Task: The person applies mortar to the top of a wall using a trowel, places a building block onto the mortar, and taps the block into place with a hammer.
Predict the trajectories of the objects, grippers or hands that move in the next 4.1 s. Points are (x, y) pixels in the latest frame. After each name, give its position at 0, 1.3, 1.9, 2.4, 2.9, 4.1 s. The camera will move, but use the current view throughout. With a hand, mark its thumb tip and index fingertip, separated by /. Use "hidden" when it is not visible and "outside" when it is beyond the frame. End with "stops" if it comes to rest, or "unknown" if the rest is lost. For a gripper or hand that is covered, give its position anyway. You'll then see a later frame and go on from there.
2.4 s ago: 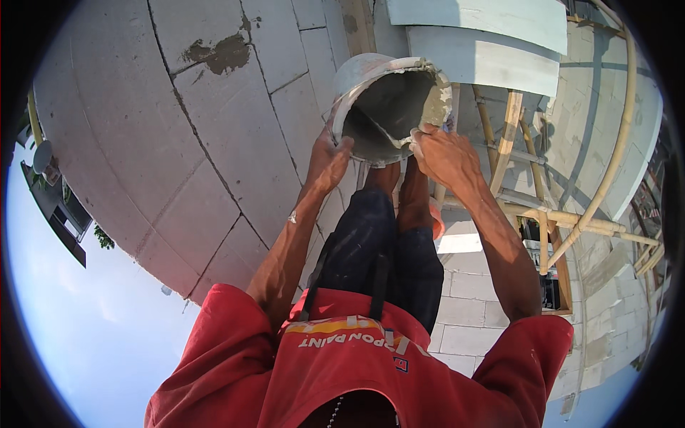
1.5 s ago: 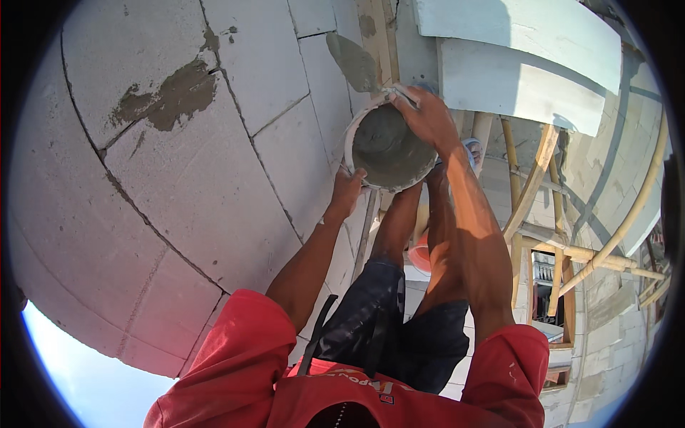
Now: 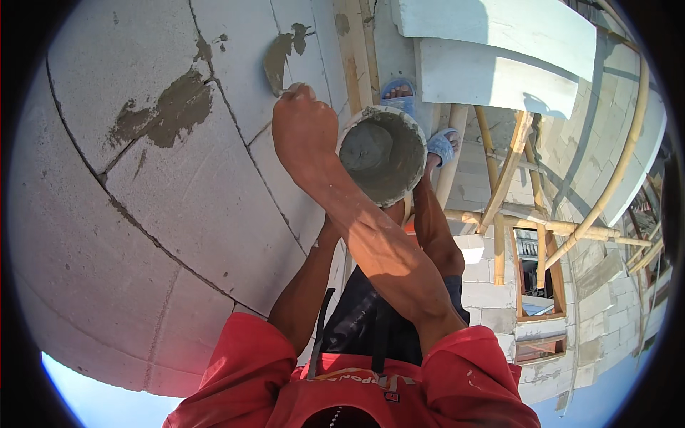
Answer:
white mortar bucket: (382, 154) (377, 161) (440, 345) (384, 310) (380, 375) outside
trowel with wooden handle: (278, 73) (431, 192) (496, 354) outside (426, 426) hidden
left hand: (357, 194)/(351, 186) (360, 197)/(349, 181) (375, 349)/(336, 307) (336, 337)/(313, 282) (304, 361)/(268, 278) outside/(164, 377)
right hand: (298, 118)/(303, 103) (437, 257)/(452, 224) (493, 384)/(522, 362) outside/(463, 426) outside/(493, 410) unknown

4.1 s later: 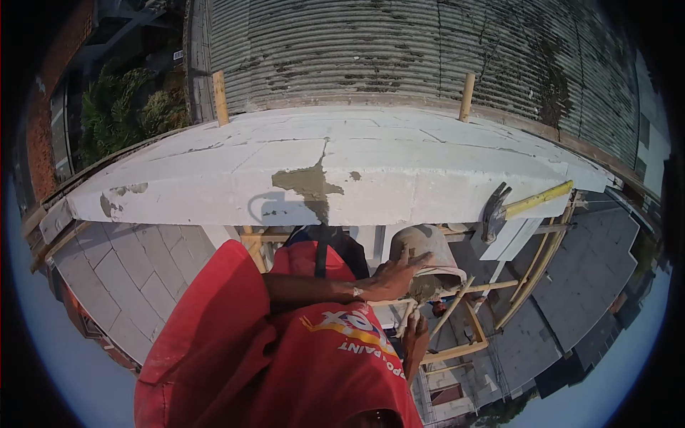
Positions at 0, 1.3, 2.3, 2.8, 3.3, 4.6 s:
white mortar bucket: (426, 263) (430, 264) (409, 254) (400, 259) (410, 255) (403, 248)
trowel with wooden handle: (415, 300) (413, 305) (575, 279) (540, 147) (506, 141) (343, 135)
left hand: (404, 281)/(430, 252) (403, 259)/(408, 236) (384, 249)/(387, 227) (370, 256)/(374, 231) (377, 252)/(377, 233) (377, 245)/(379, 221)
right hand: (408, 318)/(416, 317) (404, 331)/(389, 330) (550, 334)/(557, 323) (551, 150)/(552, 150) (524, 154)/(528, 154) (403, 155)/(428, 170)

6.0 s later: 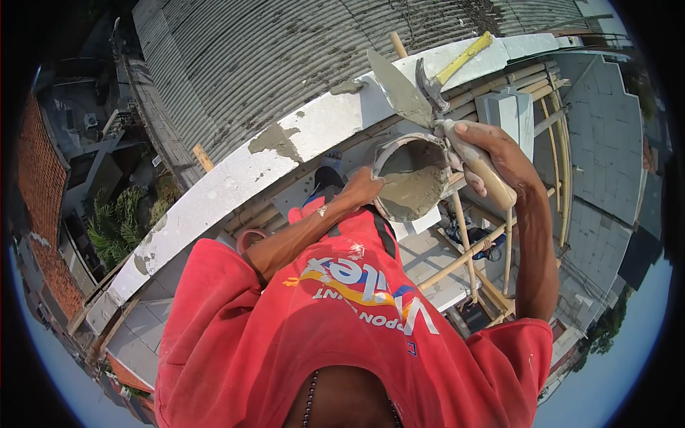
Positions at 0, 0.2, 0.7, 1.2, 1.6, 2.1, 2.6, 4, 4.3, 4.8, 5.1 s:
white mortar bucket: (411, 177) (411, 181) (409, 183) (412, 186) (409, 182) (344, 199) (335, 187) (344, 186) (358, 182) (421, 192) (471, 213)
trowel with wooden handle: (417, 107) (411, 108) (416, 92) (346, 121) (332, 136) (439, 170) (442, 89) (427, 88) (404, 160) (435, 249) (483, 293)
left hand: (378, 183)/(373, 172) (381, 184)/(378, 170) (381, 184)/(379, 162) (377, 192)/(374, 174) (372, 198)/(370, 180) (332, 194)/(330, 182) (310, 191)/(306, 193) (324, 187)/(323, 181) (337, 183)/(336, 173) (390, 187)/(402, 164) (438, 205)/(456, 173)
right hand: (461, 120)/(451, 140) (439, 112)/(442, 131) (437, 118)/(430, 120) (370, 154)/(382, 156) (362, 157)/(336, 179) (440, 213)/(420, 200) (434, 97)/(424, 102) (412, 102)/(407, 108) (405, 178)/(395, 185) (414, 272)/(415, 270) (457, 314)/(451, 296)

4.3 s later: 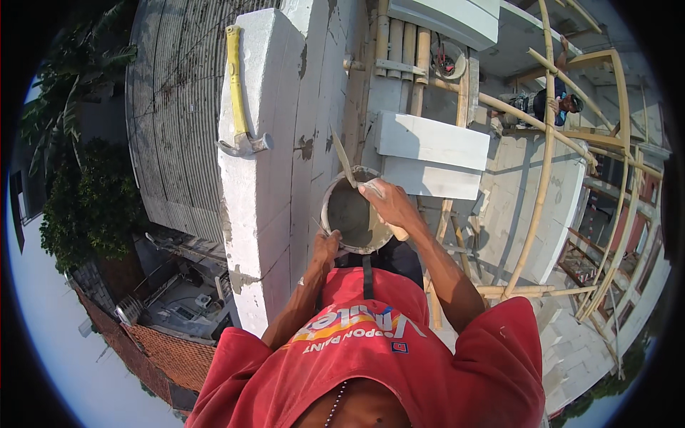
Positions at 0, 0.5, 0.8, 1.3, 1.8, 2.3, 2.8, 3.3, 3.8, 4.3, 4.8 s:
white mortar bucket: (358, 212) (390, 183) (421, 176) (502, 143) outside outside outside outside (380, 42) (385, 62) (386, 61)
trowel with wooden handle: (350, 173) (460, 217) (541, 235) (606, 260) outside outside outside outside (364, 20) (368, 56) (356, 53)
left hand: (339, 234)/(336, 224) (358, 212)/(351, 180) (374, 212)/(364, 156) (441, 174)/(436, 115) outside outside outside outside (366, 58)/(354, 58) (374, 81)/(364, 87) (375, 80)/(366, 83)
right hand: (363, 189)/(372, 195) (453, 263)/(459, 253) (522, 287)/(504, 267) (580, 297)/(577, 262) outside outside outside outside (395, 22)/(391, 28) (402, 48)/(390, 42) (387, 39)/(371, 34)

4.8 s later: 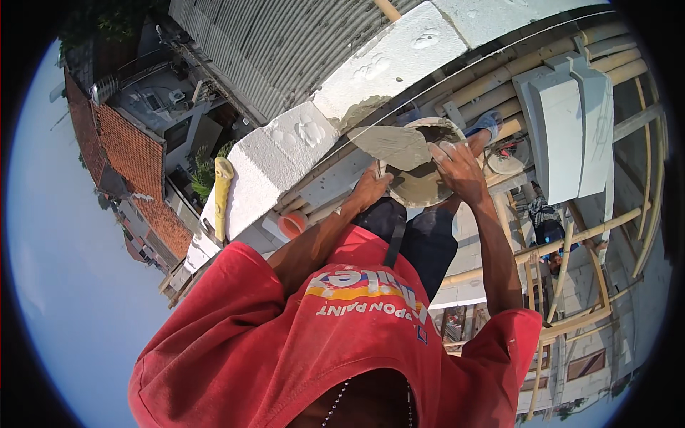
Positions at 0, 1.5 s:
white mortar bucket: (425, 163) (480, 149)
trowel with wooden handle: (400, 149) (458, 171)
left hand: (391, 177)/(389, 160) (433, 154)/(444, 117)
right hand: (441, 167)/(435, 147) (456, 214)/(450, 212)

